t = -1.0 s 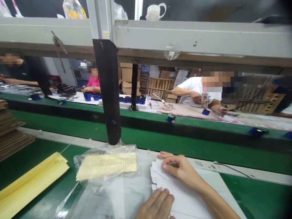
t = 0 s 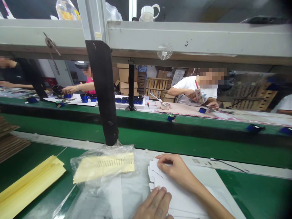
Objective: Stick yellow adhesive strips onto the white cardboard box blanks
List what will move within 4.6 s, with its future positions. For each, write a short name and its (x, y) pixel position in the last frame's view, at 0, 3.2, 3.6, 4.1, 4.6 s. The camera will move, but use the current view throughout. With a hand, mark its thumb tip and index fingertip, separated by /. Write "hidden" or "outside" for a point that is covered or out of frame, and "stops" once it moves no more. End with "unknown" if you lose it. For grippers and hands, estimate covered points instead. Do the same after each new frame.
yellow adhesive strip sheet: hidden (181, 218) outside outside outside
left hand: (158, 206)/(169, 196) (155, 212)/(162, 211) (163, 216)/(165, 215) (162, 212)/(164, 211) (161, 208)/(163, 210)

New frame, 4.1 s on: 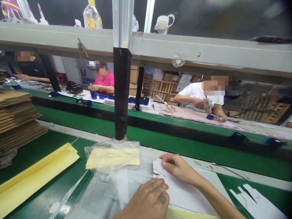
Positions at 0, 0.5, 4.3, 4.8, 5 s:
yellow adhesive strip sheet: (187, 215) (183, 213) outside stops
left hand: (165, 200)/(167, 200) (164, 197)/(166, 199) (170, 204)/(177, 212) (167, 202)/(172, 205) (167, 202)/(173, 204)
right hand: (161, 162)/(166, 169) (161, 161)/(165, 168) (201, 199)/(200, 205) (163, 161)/(167, 167) (164, 163)/(166, 168)

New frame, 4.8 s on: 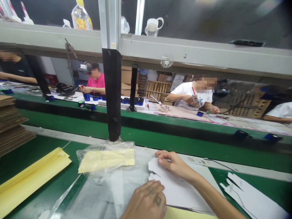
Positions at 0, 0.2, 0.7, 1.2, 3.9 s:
yellow adhesive strip sheet: (187, 214) (186, 215) (187, 216) (186, 215) (182, 208)
right hand: (156, 160)/(160, 165) (157, 162)/(160, 166) (156, 163)/(158, 166) (156, 166)/(157, 166) (183, 202)/(181, 205)

